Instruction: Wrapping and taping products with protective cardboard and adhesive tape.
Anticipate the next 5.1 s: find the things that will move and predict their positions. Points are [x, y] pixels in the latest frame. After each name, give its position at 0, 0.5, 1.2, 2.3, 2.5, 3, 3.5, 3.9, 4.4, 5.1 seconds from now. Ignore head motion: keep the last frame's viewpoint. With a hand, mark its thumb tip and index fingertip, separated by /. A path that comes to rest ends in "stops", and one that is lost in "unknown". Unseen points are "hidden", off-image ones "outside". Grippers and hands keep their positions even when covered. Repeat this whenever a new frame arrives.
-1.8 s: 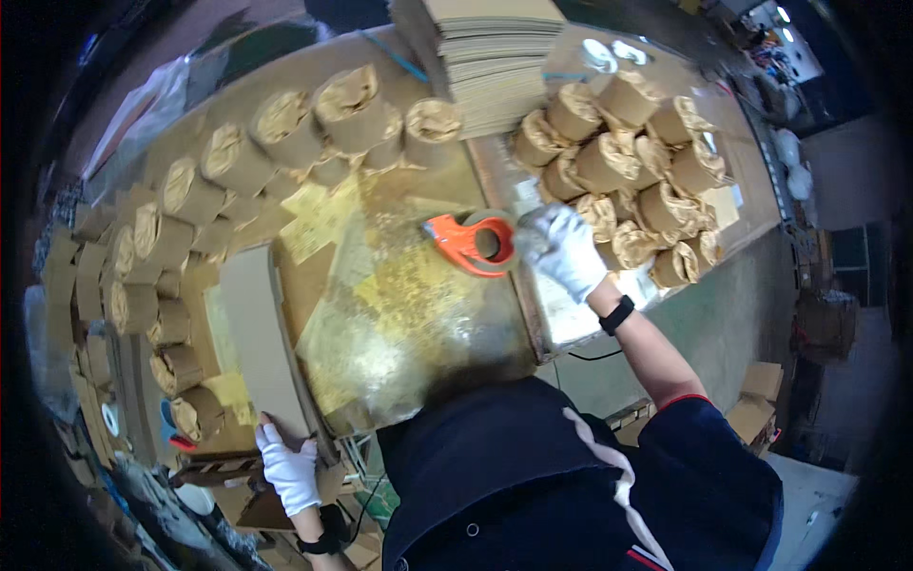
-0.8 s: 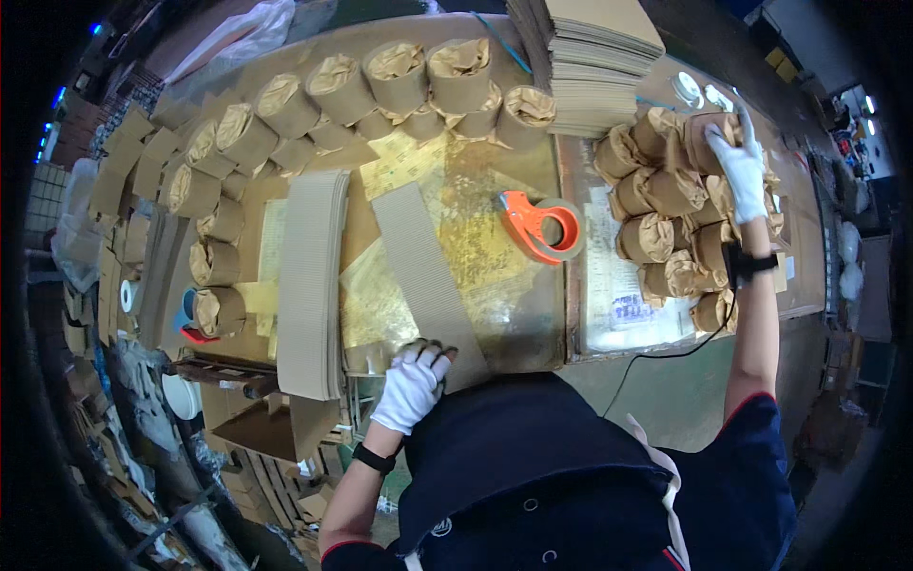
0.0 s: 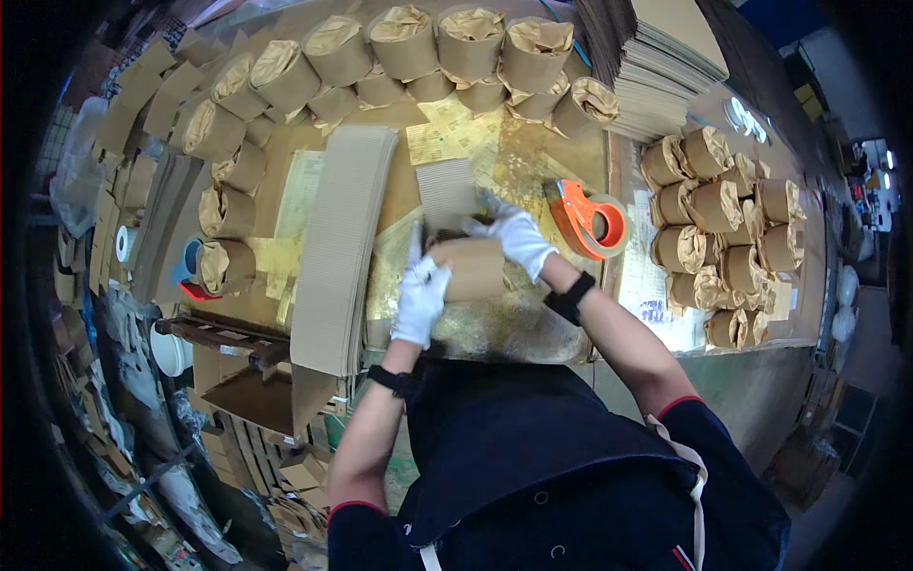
orange tape dispenser: [586, 221] [586, 221] [586, 221] [556, 308] [563, 292] [529, 224] [515, 217] [505, 230] [505, 263] [556, 257]
brown paper-wrapped product: [466, 267] [456, 264] [479, 278] [438, 241] [476, 249] hidden hidden hidden hidden [504, 268]
corrugated cardboard strip: [454, 228] [445, 252] [477, 279] [435, 245] [474, 254] hidden hidden hidden hidden [500, 271]
left hand: [446, 267]/[449, 251] [442, 267]/[426, 241] [488, 309]/[460, 247] [438, 269]/[409, 216] [478, 285]/[467, 228] [505, 303]/[492, 263] [507, 304]/[500, 275] [445, 208]/[426, 174] [392, 167]/[397, 163] [513, 302]/[491, 240]
right hand: [460, 219]/[478, 197] [440, 242]/[454, 214] [492, 269]/[511, 270] [564, 292]/[549, 302] [582, 270]/[556, 263] [536, 227]/[514, 223] [507, 227]/[497, 207] [510, 206]/[490, 181] [516, 209]/[472, 214] [594, 254]/[559, 251]

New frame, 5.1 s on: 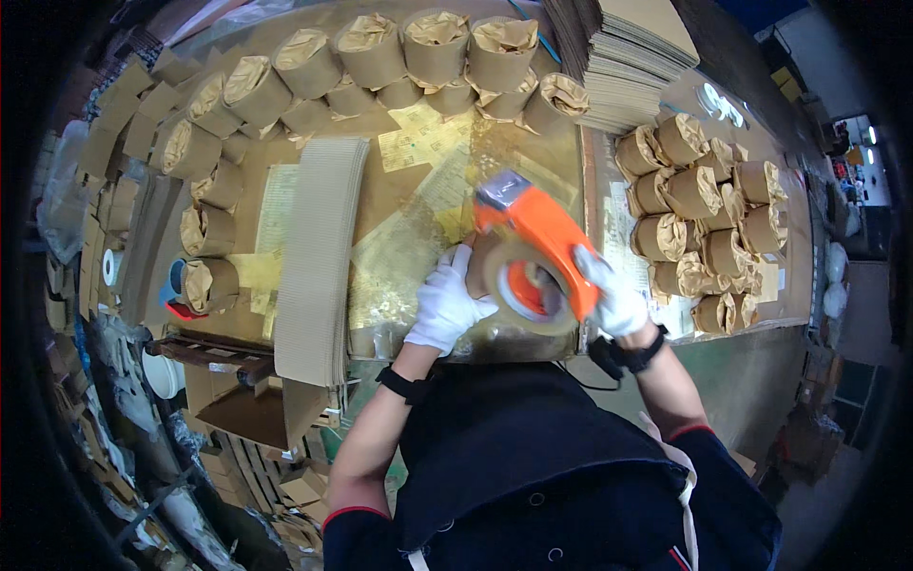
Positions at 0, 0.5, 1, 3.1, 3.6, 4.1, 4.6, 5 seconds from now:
orange tape dispenser: [535, 254] [518, 286] [535, 292] [552, 196] stops
stack of corrugated cardboard strips: [318, 258] [318, 258] [318, 258] [365, 231] [380, 254] stops
brown paper-wrapped product: [485, 268] [465, 261] [472, 288] [183, 200] stops
brown paper-wrapped product: [692, 191] [692, 191] [692, 191] [692, 191] [698, 197] [501, 307] [483, 268] [499, 286]
corrugated cardboard strip: [482, 271] [466, 264] [466, 303] [189, 202] stops
corrugated cardboard strip: hidden hidden hidden [375, 221] [464, 239] [483, 265] [476, 254] [499, 289]
left hand: [497, 302]/[471, 241] [479, 297]/[472, 229] [476, 320]/[459, 271] [358, 330]/[318, 289] [496, 341]/[464, 292] [484, 372]/[498, 355] [465, 265]/[455, 247] [480, 279]/[477, 259]
right hand: [574, 249]/[539, 248] [523, 297]/[536, 312] [521, 282]/[540, 292] [681, 190]/[702, 161] [691, 213]/[714, 170] [504, 293]/[505, 289] [487, 243]/[486, 226] [483, 259]/[515, 251]

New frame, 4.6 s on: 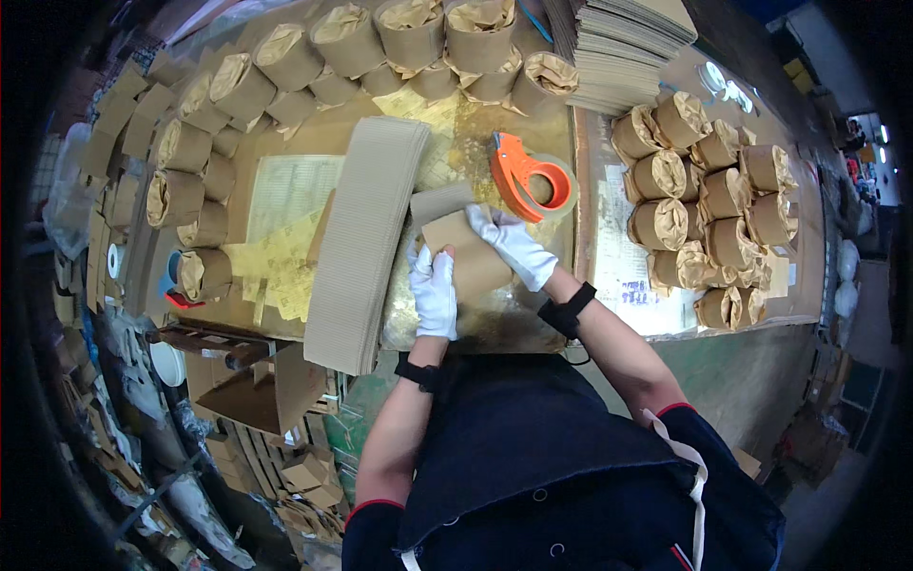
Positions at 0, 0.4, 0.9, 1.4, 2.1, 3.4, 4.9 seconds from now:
orange tape dispenser: [532, 178] [532, 178] [532, 178] [564, 230] [539, 308] [558, 196] [558, 196]
brown paper-wrapped product: [468, 254] [480, 273] [496, 277] [498, 276] [477, 261] [174, 256] [174, 256]
brown paper-wrapped product: [659, 224] [659, 224] [659, 224] [659, 224] [659, 224] [658, 223] [478, 251]
corrugated cardboard strip: [459, 240] [480, 275] [495, 280] [496, 279] [475, 262] [180, 257] [180, 257]
corrugated cardboard strip: hidden hidden hidden hidden hidden [375, 241] [469, 235]
left hand: [448, 252]/[439, 234] [461, 265]/[458, 245] [508, 313]/[482, 251] [505, 311]/[476, 247] [490, 284]/[471, 227] [330, 320]/[290, 277] [467, 239]/[457, 217]
right hand: [470, 229]/[472, 212] [463, 245]/[498, 237] [515, 264]/[543, 271] [586, 241]/[568, 247] [533, 304]/[558, 329] [652, 231]/[675, 183] [494, 230]/[492, 207]

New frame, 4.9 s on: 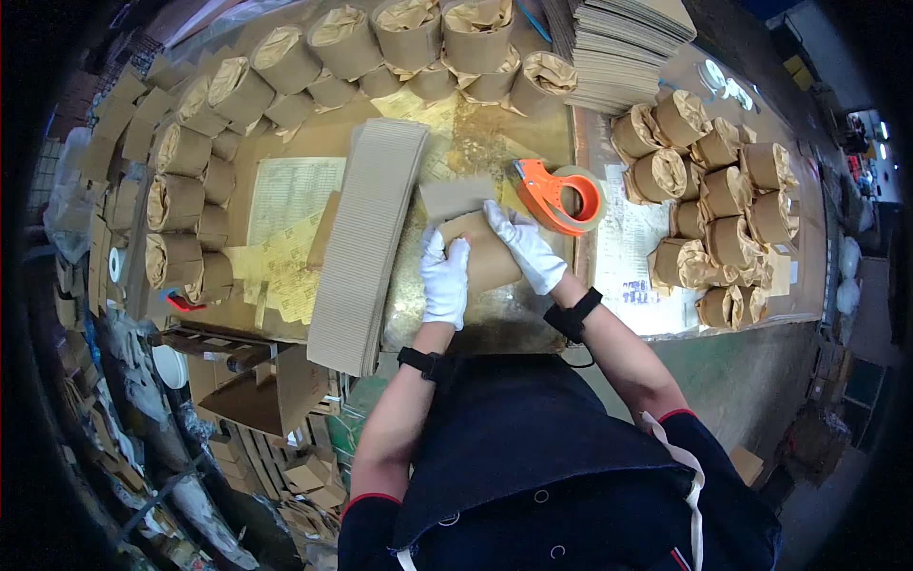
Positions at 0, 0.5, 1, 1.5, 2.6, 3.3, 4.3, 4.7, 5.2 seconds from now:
orange tape dispenser: [558, 196] [558, 196] [552, 195] [551, 301] [596, 226] [601, 234] stops
brown paper-wrapped product: [479, 251] [494, 265] [505, 272] [495, 265] [461, 280] [545, 48] stops
brown paper-wrapped product: [679, 263] [679, 263] [679, 263] [679, 263] [679, 263] [676, 266] [545, 265] [490, 279] [466, 263]
corrugated cardboard strip: [471, 236] [493, 268] [504, 273] [494, 265] [473, 291] [541, 62] stops
corrugated cardboard strip: hidden hidden hidden hidden hidden hidden [476, 264] [468, 253] [455, 252]
left hand: [468, 240]/[458, 218] [498, 280]/[472, 232] [514, 302]/[484, 244] [503, 304]/[483, 235] [480, 305]/[477, 241] [533, 122]/[540, 92] [484, 338]/[480, 318] [470, 301]/[474, 291] [450, 267]/[423, 233]
right hand: [495, 231]/[494, 208] [487, 240]/[504, 241] [544, 230]/[583, 227] [565, 315]/[570, 317] [584, 252]/[608, 242] [672, 271]/[703, 246] [554, 256]/[561, 238] [481, 266]/[512, 235] [461, 240]/[469, 234]

